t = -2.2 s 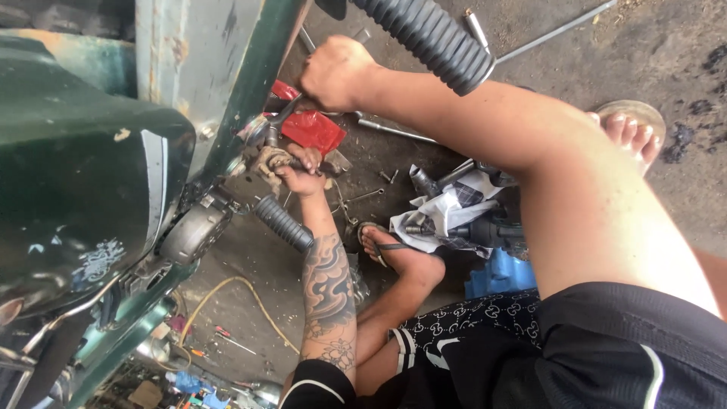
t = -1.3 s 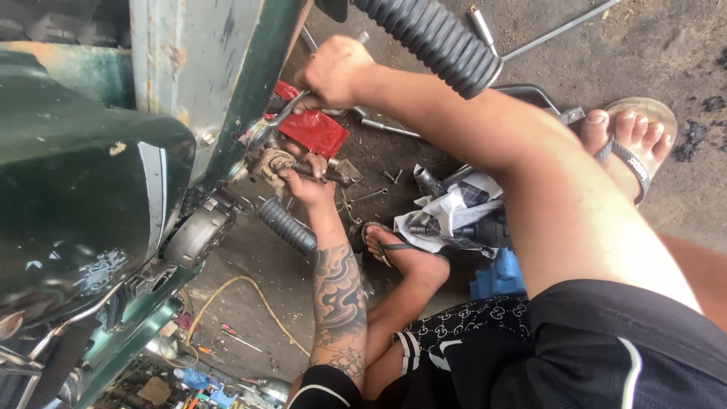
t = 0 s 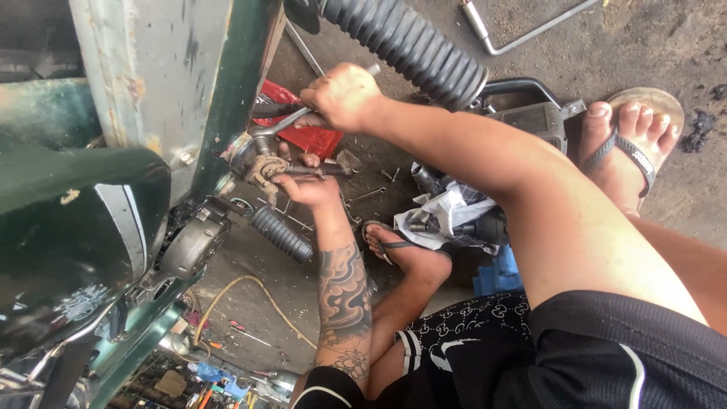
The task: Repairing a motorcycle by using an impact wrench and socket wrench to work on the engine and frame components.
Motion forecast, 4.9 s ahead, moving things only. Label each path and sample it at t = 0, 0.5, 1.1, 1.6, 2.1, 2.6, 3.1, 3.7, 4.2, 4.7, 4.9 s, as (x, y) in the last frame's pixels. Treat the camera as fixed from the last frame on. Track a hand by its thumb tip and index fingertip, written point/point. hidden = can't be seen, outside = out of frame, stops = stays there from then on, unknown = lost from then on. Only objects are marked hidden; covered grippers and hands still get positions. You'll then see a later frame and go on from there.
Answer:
chrome ratchet socket wrench: (315, 106) (315, 109) (312, 131) (316, 123) (315, 117) (318, 119) (323, 125) (280, 87) (304, 80) (292, 86) (296, 80)
left hand: (269, 181)/(281, 148) (264, 180)/(296, 167) (265, 177)/(297, 169) (266, 173)/(298, 167) (267, 176)/(300, 169) (266, 174)/(301, 167) (268, 175)/(304, 167) (275, 176)/(309, 163) (280, 169)/(296, 151) (281, 173)/(294, 141) (281, 172)/(291, 148)
right hand: (302, 124)/(319, 103) (306, 126)/(317, 109) (304, 133)/(318, 131) (306, 130)/(323, 126) (304, 127)/(325, 122) (306, 128)/(327, 125) (313, 130)/(335, 135) (292, 101)/(324, 84) (295, 108)/(336, 80) (286, 111)/(330, 76) (289, 106)/(321, 76)

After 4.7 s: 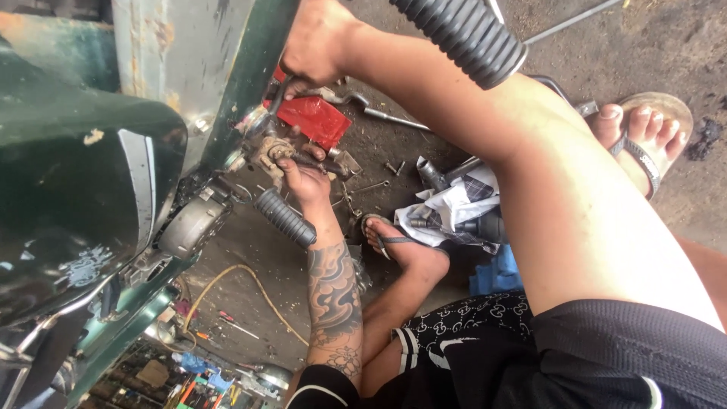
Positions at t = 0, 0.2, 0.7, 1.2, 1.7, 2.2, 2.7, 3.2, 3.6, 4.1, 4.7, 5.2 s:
chrome ratchet socket wrench: (290, 77) (294, 71) (303, 75) (312, 97) (315, 97) (316, 93) (305, 80) (319, 112) (311, 94) (308, 77) (292, 70) (294, 72)
rusty kickstand with bracket: (304, 159) (304, 158) (300, 163) (298, 161) (300, 158) (295, 154) (301, 151) (305, 153) (302, 149) (305, 152) (307, 140) (307, 139)
left hand: (277, 166)/(290, 134) (277, 165)/(287, 141) (271, 168)/(294, 152) (270, 168)/(294, 154) (270, 159)/(294, 150) (253, 158)/(283, 149) (262, 160)/(253, 135) (265, 167)/(299, 150) (260, 175)/(294, 151) (267, 166)/(285, 141) (267, 174)/(300, 145) (268, 173)/(275, 126)
right hand: (283, 103)/(329, 68) (286, 97)/(320, 68) (291, 104)/(322, 76) (295, 113)/(308, 95) (301, 110)/(323, 102) (301, 108)/(324, 103) (284, 104)/(319, 83) (305, 118)/(319, 109) (298, 109)/(327, 100) (297, 101)/(329, 82) (284, 95)/(306, 69) (288, 81)/(315, 73)

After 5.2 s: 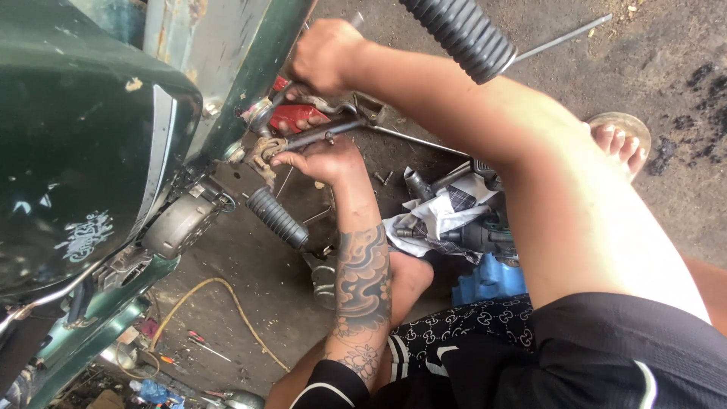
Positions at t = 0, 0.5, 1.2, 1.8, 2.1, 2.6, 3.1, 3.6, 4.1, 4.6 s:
chrome ratchet socket wrench: (304, 70) (310, 85) (321, 102) (322, 115) (323, 111) (311, 80) (292, 73) (300, 71) (322, 82) (330, 75)
rusty kickstand with bracket: (311, 136) (306, 139) (305, 144) (307, 145) stops
left hand: (269, 167)/(281, 121) (261, 170)/(295, 133) (285, 125)/(305, 141) (288, 126)/(302, 144) (289, 129)/(303, 148) (287, 133)/(301, 145) (275, 160)/(305, 140) (286, 151)/(293, 124) (284, 156)/(300, 137) (288, 155)/(302, 131)
right hand: (298, 78)/(325, 73) (314, 94)/(320, 90) (320, 112)/(332, 103) (310, 114)/(321, 124) (317, 114)/(327, 119) (323, 86)/(336, 86) (300, 89)/(334, 77) (293, 93)/(342, 64) (310, 100)/(332, 85) (316, 94)/(337, 80)

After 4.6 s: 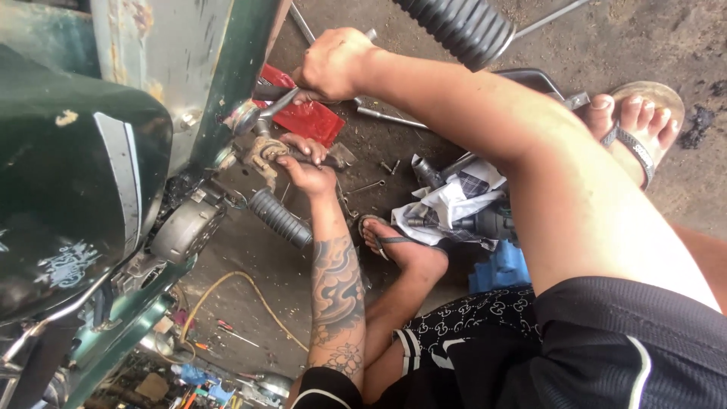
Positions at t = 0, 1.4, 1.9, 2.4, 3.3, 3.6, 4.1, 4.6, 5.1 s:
chrome ratchet socket wrench: (311, 80) (326, 95) (370, 107) (356, 109) (370, 107) (373, 99) (340, 57) (307, 44) (278, 55)
rusty kickstand with bracket: (298, 156) (302, 149) (295, 140) (277, 133) (284, 118) (283, 110) (288, 120) (292, 120) (295, 132)
left hand: (277, 163)/(290, 138) (272, 160)/(294, 131) (245, 132)/(260, 120) (250, 94)/(271, 79) (251, 88)/(265, 74) (257, 97)/(267, 84) (278, 123)/(282, 109) (277, 119)/(275, 118) (279, 125)/(274, 113)
right hand: (299, 100)/(319, 84) (318, 102)/(330, 108) (364, 115)/(377, 117) (344, 122)/(360, 110) (353, 117)/(350, 102) (364, 98)/(363, 88) (332, 65)/(345, 63) (290, 69)/(300, 60) (283, 67)/(305, 54)

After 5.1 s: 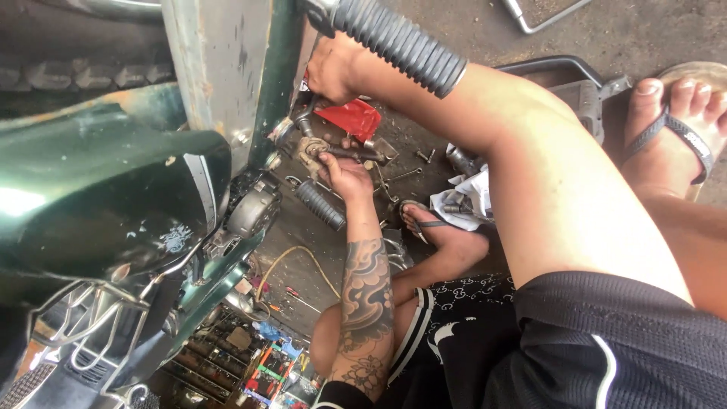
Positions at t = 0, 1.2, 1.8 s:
chrome ratchet socket wrench: (318, 89) (348, 108) (392, 92)
rusty kickstand with bracket: (338, 153) (341, 156) (344, 139)
left hand: (323, 150)/(320, 137) (323, 164)/(328, 143) (351, 149)/(348, 141)
right hand: (323, 99)/(343, 83) (334, 120)/(357, 117) (396, 102)/(400, 103)

